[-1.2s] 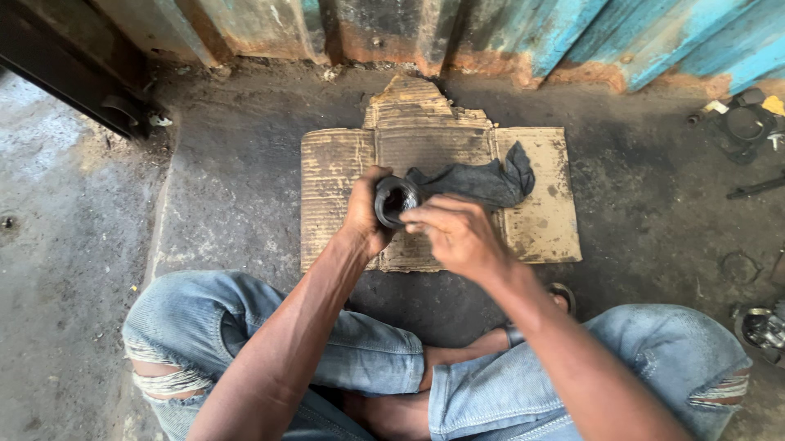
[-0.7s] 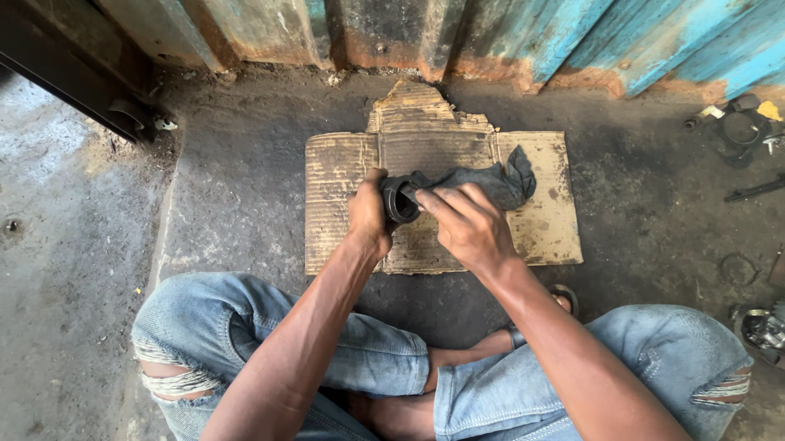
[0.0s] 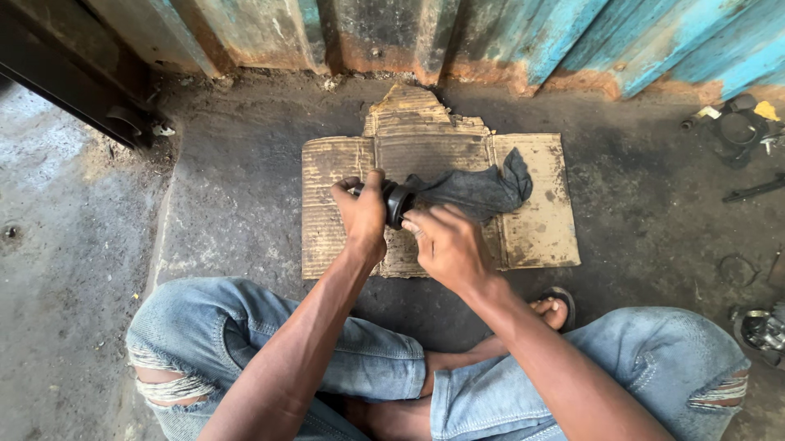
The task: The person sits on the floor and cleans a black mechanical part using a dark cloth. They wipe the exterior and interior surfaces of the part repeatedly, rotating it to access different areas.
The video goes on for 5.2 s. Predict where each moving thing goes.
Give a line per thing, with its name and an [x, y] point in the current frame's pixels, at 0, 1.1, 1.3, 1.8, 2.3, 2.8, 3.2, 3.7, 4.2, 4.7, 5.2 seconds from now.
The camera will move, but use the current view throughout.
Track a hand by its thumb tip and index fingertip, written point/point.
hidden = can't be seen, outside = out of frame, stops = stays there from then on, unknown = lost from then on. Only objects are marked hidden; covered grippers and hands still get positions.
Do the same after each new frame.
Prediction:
black ribbed mechanical part: [392, 203] [391, 205] [389, 207] [383, 199] [385, 200] [368, 195] [376, 198] [378, 202] [382, 205] [399, 204] [398, 199]
flat metal scraper: hidden hidden [409, 213] [415, 204] [408, 216] [485, 181] [481, 195] [476, 210] [480, 236] [492, 215] [507, 189]
left hand: [376, 174]/[356, 180] [379, 175]/[388, 183] [375, 179]/[384, 181] [364, 161]/[375, 172] [373, 175]/[381, 173] [347, 166]/[355, 166] [356, 170]/[362, 171] [361, 172]/[368, 176] [366, 175]/[373, 176] [422, 206]/[385, 158] [428, 212]/[387, 154]
right hand: [422, 228]/[408, 212] [411, 221]/[409, 211] [416, 217]/[411, 218] [432, 215]/[428, 206] [419, 218]/[413, 224] [503, 187]/[498, 181] [464, 238]/[465, 217] [486, 220]/[483, 216] [480, 227]/[482, 232] [487, 231]/[496, 241] [519, 199]/[517, 205]

